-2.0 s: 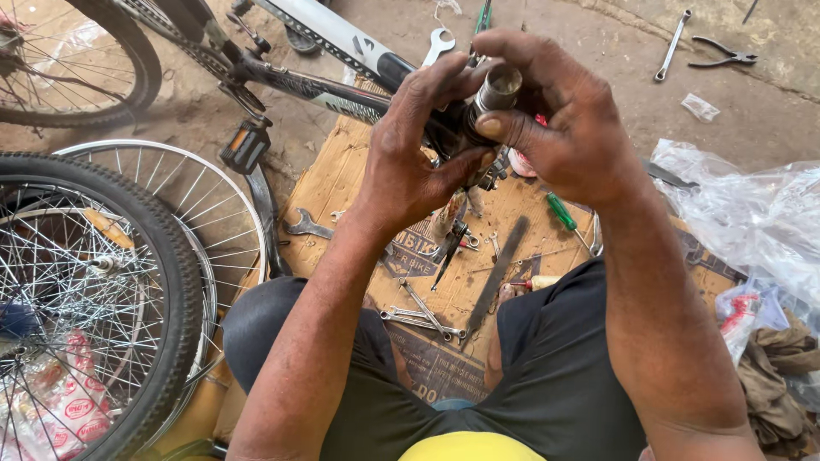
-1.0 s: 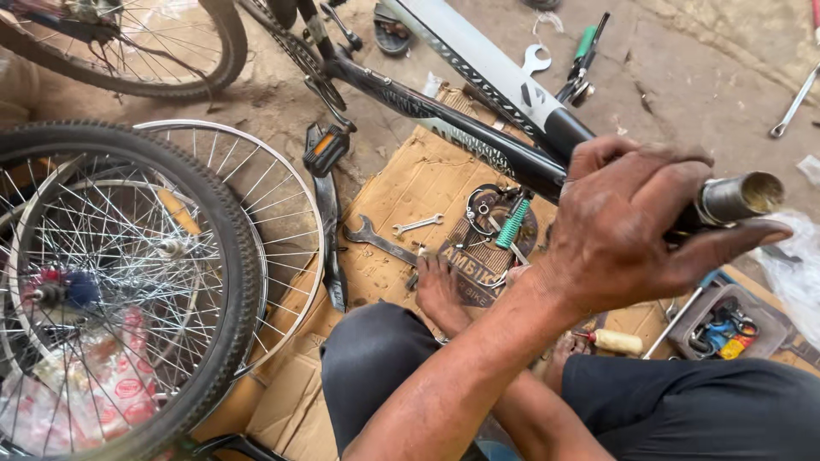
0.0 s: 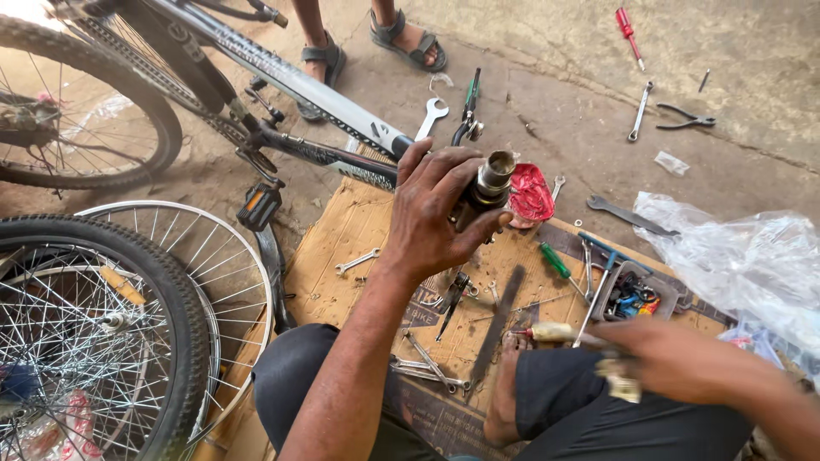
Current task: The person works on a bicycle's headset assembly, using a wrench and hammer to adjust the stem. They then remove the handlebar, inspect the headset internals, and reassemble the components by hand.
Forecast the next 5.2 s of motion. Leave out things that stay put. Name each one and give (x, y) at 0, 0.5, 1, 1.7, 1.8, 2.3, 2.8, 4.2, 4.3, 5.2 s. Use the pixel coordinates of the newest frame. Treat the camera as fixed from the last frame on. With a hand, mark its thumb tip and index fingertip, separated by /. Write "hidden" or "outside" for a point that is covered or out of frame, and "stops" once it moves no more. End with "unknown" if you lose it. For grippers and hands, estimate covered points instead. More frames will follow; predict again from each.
large double-ended wrench: (615, 352) (690, 199) (583, 184) (594, 100) (575, 99) (522, 89) (614, 261) (588, 147) (588, 161) (576, 176)
black and silver bicycle: (288, 96) (297, 109) (293, 110) (293, 96) (286, 92) (277, 78) (265, 92) stops
metal headset nut: (492, 181) (492, 181) (492, 181) (492, 181) (492, 181) (479, 169) (481, 183) (479, 191) (479, 191) (482, 181)
left hand: (511, 216)/(484, 161) (453, 239)/(429, 232) (474, 248)/(460, 233) (508, 210)/(471, 165) (521, 187)/(484, 163) (520, 181)/(479, 164) (503, 186)/(482, 172) (502, 195)/(477, 171) (499, 194)/(477, 174) (499, 204)/(492, 146)
right hand: (628, 366)/(598, 334) (640, 214)/(624, 216) (587, 184)/(563, 190) (630, 51)/(622, 46) (600, 52)/(594, 44) (534, 42)/(523, 33) (616, 273)/(603, 247) (636, 94)/(614, 99) (649, 114)/(627, 115) (574, 147)/(554, 144)

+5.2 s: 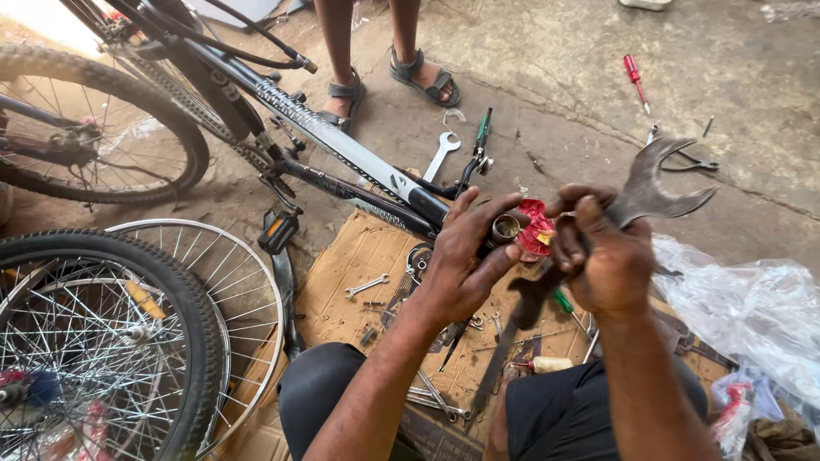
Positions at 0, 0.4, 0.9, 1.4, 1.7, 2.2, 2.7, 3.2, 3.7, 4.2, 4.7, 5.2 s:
large double-ended wrench: (596, 230) (573, 251) (520, 241) (534, 239) (535, 235) (551, 230) (580, 233) (683, 205) (579, 168) (588, 181) (549, 388) (571, 428)
black and silver bicycle: (301, 134) (311, 128) (309, 129) (306, 131) (314, 129) (317, 130) (314, 134) (317, 132) (317, 130) (311, 138) (298, 146) (307, 140)
metal headset nut: (504, 232) (500, 236) (495, 230) (496, 231) (495, 228) (499, 228) (498, 227) (495, 227) (500, 230) (499, 220) (491, 246) (502, 229)
left hand: (519, 251)/(515, 197) (502, 253)/(481, 183) (444, 216)/(435, 177) (450, 222)/(444, 179) (449, 220)/(443, 176) (489, 233)/(466, 188) (534, 244)/(510, 194) (526, 243)/(497, 192) (530, 242)/(505, 213) (520, 235)/(503, 218) (516, 240)/(497, 219) (529, 251)/(491, 214)
right hand: (595, 202)/(574, 197) (531, 244)/(525, 199) (482, 254)/(496, 201) (473, 251)/(495, 198) (468, 244)/(493, 187) (507, 231)/(522, 188) (562, 189)/(570, 175) outside/(771, 135) (641, 80)/(609, 85) (661, 93)/(639, 90) outside/(576, 427) outside

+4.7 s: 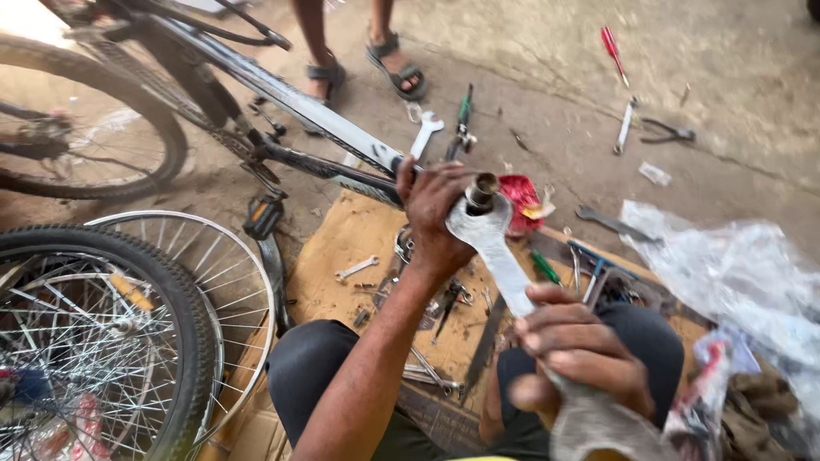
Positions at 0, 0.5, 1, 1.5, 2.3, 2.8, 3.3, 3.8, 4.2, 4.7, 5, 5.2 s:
large double-ended wrench: (538, 327) (561, 371) (648, 188) (637, 172) (610, 223) (366, 233) (583, 93) (587, 96) (561, 120) (532, 117) (611, 234) (539, 312)
black and silver bicycle: (288, 115) (296, 109) (304, 99) (313, 101) (302, 106) (291, 111) (293, 107) (296, 115) (298, 111) (307, 105) (295, 103) (298, 112)
metal headset nut: (479, 200) (490, 187) (490, 187) (490, 187) (489, 185) (479, 196) (491, 191) (491, 189) (491, 190) (494, 201) (495, 195) (491, 200)
left hand: (504, 201)/(485, 182) (517, 211)/(478, 176) (514, 186)/(475, 147) (514, 201)/(490, 177) (513, 193)/(491, 177) (505, 196)/(480, 177) (514, 191)/(489, 168) (512, 197)/(488, 193) (512, 192)/(486, 179) (518, 200)/(490, 177) (521, 203)/(492, 185) (502, 199)/(489, 182)
right hand: (522, 397)/(564, 358) (568, 418)/(576, 407) (732, 155)/(697, 145) (738, 139)/(706, 130) (692, 252)/(695, 218) (321, 249)/(322, 250) (613, 34)/(616, 44) (612, 59)/(621, 44) (580, 91)/(583, 81) (543, 77)/(536, 69) (650, 256)/(660, 238) (495, 358)/(506, 348)

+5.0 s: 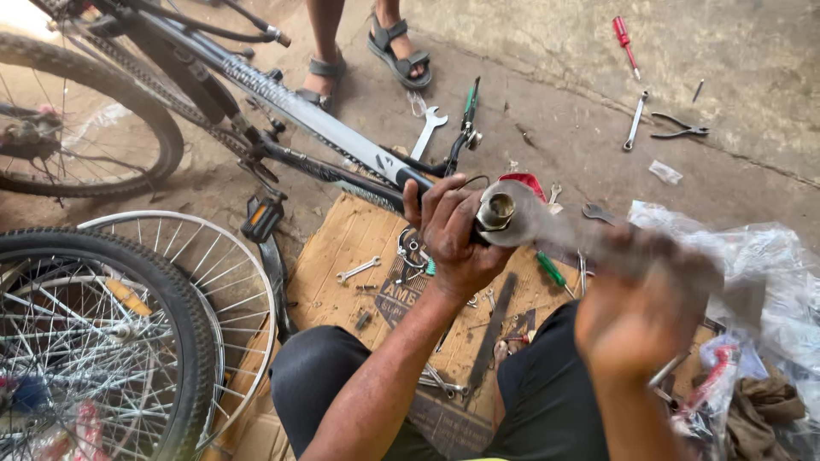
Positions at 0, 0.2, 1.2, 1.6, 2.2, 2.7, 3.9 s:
large double-ended wrench: (615, 252) (543, 335) (490, 341) (494, 127) (584, 189) (577, 202) (588, 197)
black and silver bicycle: (288, 118) (292, 127) (296, 124) (274, 127) (301, 113) (312, 120) (307, 123)
metal headset nut: (497, 213) (492, 217) (493, 220) (493, 218) (496, 211) (496, 211) (474, 207)
left hand: (522, 219)/(493, 199) (503, 214)/(490, 197) (511, 233)/(491, 197) (510, 221)/(489, 205) (509, 229)/(476, 194) (503, 226)/(488, 179) (498, 218)/(492, 175)
right hand: (655, 276)/(665, 258) (499, 382)/(510, 372) (451, 376)/(474, 359) (494, 68)/(502, 80) (614, 161)/(599, 169) (594, 170)/(584, 172) (606, 170)/(595, 170)

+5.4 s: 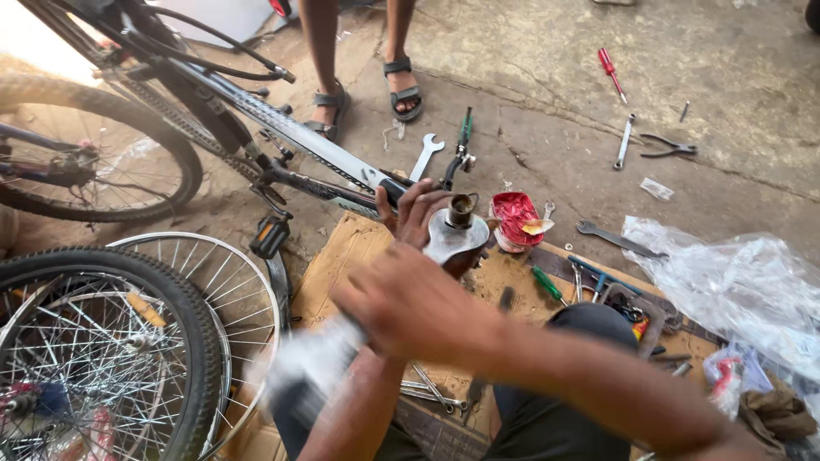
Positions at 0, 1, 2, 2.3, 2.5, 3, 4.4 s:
large double-ended wrench: (372, 307) (404, 326) (453, 328) (342, 209) (396, 168) (562, 137) hidden
black and silver bicycle: (284, 141) (285, 146) (287, 141) (285, 134) (279, 133) (289, 135) (302, 144)
left hand: (478, 232)/(452, 202) (471, 211)/(458, 199) (469, 211)/(459, 202) (491, 217)/(457, 187) (489, 216)/(454, 190) (488, 226)/(464, 203) (500, 230)/(468, 197)
right hand: (360, 313)/(360, 301) (378, 330)/(385, 325) (404, 340)/(410, 327) (318, 243)/(315, 222) (349, 162)/(350, 139) (560, 128)/(536, 134) (565, 201)/(541, 203)

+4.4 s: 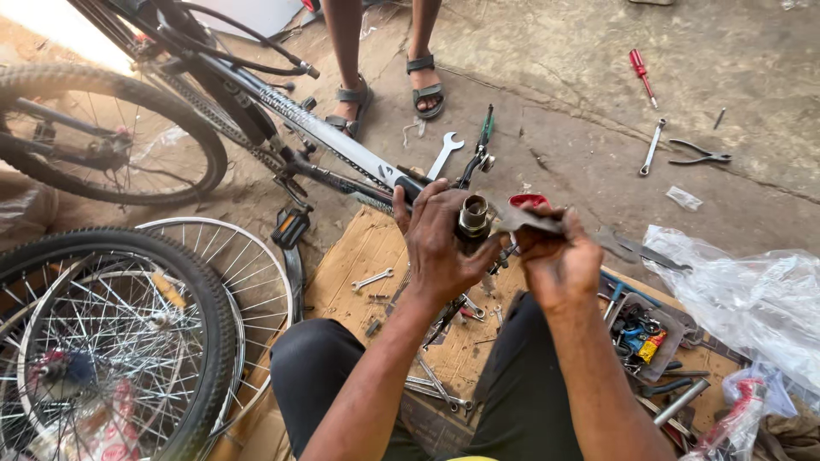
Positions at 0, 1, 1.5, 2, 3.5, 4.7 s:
flat single-ended wrench: (532, 224) (535, 179) (552, 208) (530, 184) (552, 202) (552, 210)
black and silver bicycle: (311, 138) (328, 132) (326, 130) (330, 121) (326, 142) (325, 139)
left hand: (506, 233)/(474, 198) (493, 223)/(477, 203) (490, 230)/(478, 204) (486, 234)/(461, 201) (499, 257)/(473, 260) (498, 266)/(474, 269)
right hand: (580, 206)/(554, 206) (580, 125)/(570, 126) (590, 185)/(581, 186) (553, 169)/(544, 164) (575, 207)/(565, 188) (547, 226)/(572, 208)

